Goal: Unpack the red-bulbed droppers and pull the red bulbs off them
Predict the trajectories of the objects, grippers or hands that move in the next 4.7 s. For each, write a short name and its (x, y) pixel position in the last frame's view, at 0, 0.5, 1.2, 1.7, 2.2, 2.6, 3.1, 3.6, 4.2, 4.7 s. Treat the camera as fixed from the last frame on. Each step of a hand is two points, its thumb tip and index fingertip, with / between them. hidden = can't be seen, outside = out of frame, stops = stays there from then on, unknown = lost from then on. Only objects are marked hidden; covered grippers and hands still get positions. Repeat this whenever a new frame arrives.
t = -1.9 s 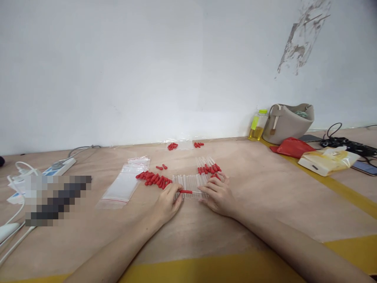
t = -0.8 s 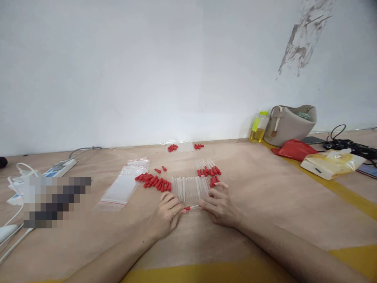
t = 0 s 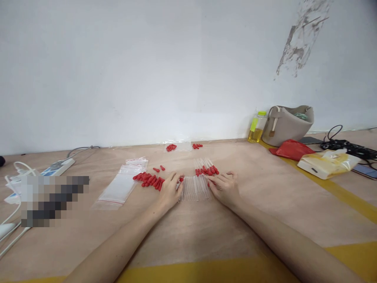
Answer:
red rubber bulb: (180, 180) (155, 168) (149, 180) hidden hidden hidden hidden hidden hidden hidden
clear dropper tube: (207, 178) (206, 187) (205, 189) hidden hidden hidden hidden hidden hidden hidden
red rubber bulb: (197, 172) (197, 172) (197, 172) (197, 172) (190, 176) (183, 179) (175, 184) (181, 196) (183, 200) (146, 176)
clear dropper tube: hidden hidden hidden hidden hidden (194, 161) (188, 179) (192, 196) (194, 200) (205, 188)
left hand: (182, 182)/(185, 177) (157, 170)/(159, 168) (156, 181)/(155, 181) (192, 191)/(192, 184) (200, 169)/(194, 174) (193, 167)/(190, 171) (174, 186)/(177, 184) (179, 197)/(179, 198) (173, 199)/(182, 201) (148, 182)/(154, 180)
right hand: (211, 179)/(208, 179) (206, 186)/(205, 185) (208, 194)/(205, 186) (205, 205)/(201, 191) (210, 200)/(205, 180) (218, 177)/(217, 169) (216, 177)/(215, 170) (196, 195)/(194, 196) (199, 199)/(198, 200) (209, 189)/(207, 191)

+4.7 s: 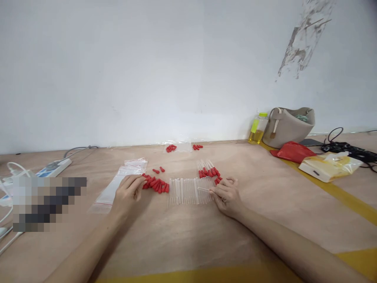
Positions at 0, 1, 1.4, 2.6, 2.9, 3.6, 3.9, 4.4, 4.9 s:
red rubber bulb: (145, 178) (138, 174) (137, 176) hidden hidden hidden hidden hidden hidden
red rubber bulb: (200, 174) (200, 174) (200, 174) (182, 191) (182, 200) (183, 211) (166, 186) (140, 172) (138, 177)
clear dropper tube: hidden hidden hidden (194, 185) (194, 199) (193, 209) (207, 178) (207, 187) hidden
left hand: (147, 183)/(154, 181) (137, 174)/(136, 174) (135, 170)/(135, 170) (179, 194)/(178, 195) (178, 204)/(178, 205) (178, 211)/(179, 212) (163, 192)/(168, 186) (142, 174)/(139, 170) (145, 174)/(146, 173)
right hand: (210, 191)/(208, 193) (201, 194)/(202, 186) (206, 186)/(206, 184) (206, 191)/(205, 176) (197, 200)/(192, 194) (202, 207)/(199, 209) (213, 182)/(209, 179) (210, 185)/(208, 185) (204, 194)/(206, 187)

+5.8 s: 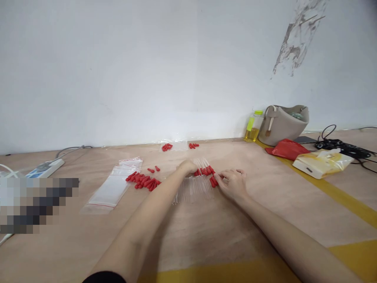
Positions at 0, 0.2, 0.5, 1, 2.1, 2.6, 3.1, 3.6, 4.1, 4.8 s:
red rubber bulb: (196, 173) (189, 177) (173, 186) (175, 205) (129, 173) (127, 177) hidden hidden hidden hidden
clear dropper tube: hidden hidden (187, 184) (187, 204) (202, 184) (198, 190) hidden hidden hidden hidden
red rubber bulb: hidden (198, 172) (198, 172) (198, 172) (198, 172) (198, 172) (198, 172) (187, 172) (176, 172) (175, 201)
clear dropper tube: hidden hidden hidden hidden hidden hidden hidden hidden (184, 160) (186, 202)
right hand: (217, 174)/(218, 180) (217, 174)/(217, 176) (203, 189)/(203, 175) (187, 203)/(185, 203) (204, 182)/(201, 180) (196, 188)/(196, 186) (192, 192)/(196, 185) (217, 173)/(217, 175) (208, 181)/(207, 171) (187, 202)/(184, 199)

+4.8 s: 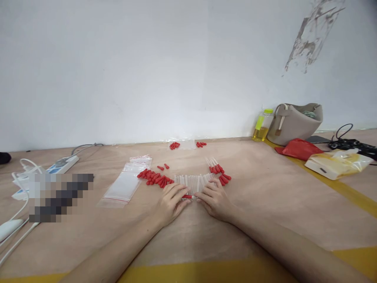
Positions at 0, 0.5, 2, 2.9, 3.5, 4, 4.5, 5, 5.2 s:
red rubber bulb: (187, 197) (188, 203) (145, 167) (148, 172) hidden hidden hidden hidden hidden
clear dropper tube: (197, 198) (198, 203) (205, 185) hidden hidden hidden hidden hidden hidden
red rubber bulb: hidden hidden hidden hidden hidden hidden (220, 170) (206, 188) (206, 192)
clear dropper tube: hidden hidden hidden hidden hidden hidden (209, 163) (196, 188) (195, 192)
left hand: (187, 199)/(190, 193) (186, 203)/(188, 204) (145, 170)/(144, 167) (148, 173)/(150, 170) (150, 174)/(151, 170) (195, 205)/(201, 190) (196, 199)/(201, 188) (191, 188)/(196, 184) (191, 192)/(194, 191)
right hand: (198, 198)/(195, 195) (200, 202)/(199, 204) (203, 187)/(204, 185) (223, 172)/(221, 169) (220, 162)/(224, 169) unknown

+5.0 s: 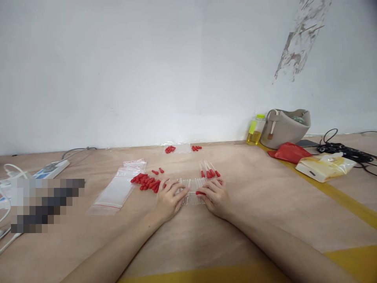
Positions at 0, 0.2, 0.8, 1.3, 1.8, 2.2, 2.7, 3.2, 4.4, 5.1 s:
red rubber bulb: (200, 193) (200, 197) (221, 177) (225, 172) (222, 179) hidden hidden hidden hidden hidden
clear dropper tube: (190, 193) (189, 197) (176, 186) (182, 184) (187, 190) hidden hidden hidden hidden hidden
red rubber bulb: hidden hidden hidden (218, 173) (218, 173) (218, 173) (219, 173) (216, 167) (216, 188) (222, 172)
clear dropper tube: hidden hidden hidden hidden hidden hidden (212, 165) (206, 160) (176, 200) (191, 186)
left hand: (185, 193)/(190, 188) (185, 196)/(188, 196) (172, 190)/(176, 189) (181, 187)/(186, 186) (191, 198)/(192, 196) (195, 209)/(196, 192) (193, 204)/(196, 191) (186, 200)/(189, 186) (171, 202)/(176, 199) (192, 190)/(197, 191)
right hand: (200, 193)/(198, 192) (200, 197)/(200, 197) (218, 181)/(215, 182) (226, 174)/(226, 172) (221, 178)/(222, 180) (223, 175)/(222, 178) (217, 171)/(221, 177) (217, 169)/(217, 170) (216, 191)/(212, 189) (223, 173)/(224, 173)

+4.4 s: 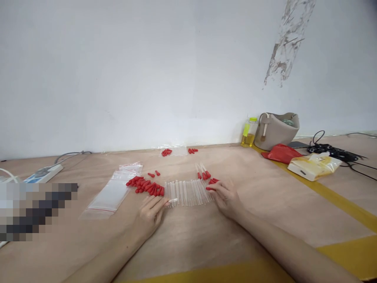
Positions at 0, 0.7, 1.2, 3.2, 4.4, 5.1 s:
red rubber bulb: (210, 188) (217, 174) (218, 180) hidden hidden hidden
clear dropper tube: (171, 201) (186, 188) hidden hidden hidden hidden
red rubber bulb: hidden hidden hidden (212, 168) (189, 205) (198, 205)
clear dropper tube: hidden hidden hidden (203, 160) (180, 207) (181, 208)
left hand: (166, 203)/(172, 200) (187, 192)/(192, 192) (194, 201)/(196, 195) (181, 206)/(185, 196) (182, 204)/(185, 205) (174, 204)/(177, 205)
right hand: (211, 191)/(206, 189) (218, 174)/(219, 174) (218, 176)/(219, 180) (212, 168)/(214, 172) (191, 206)/(195, 207) (202, 203)/(202, 206)

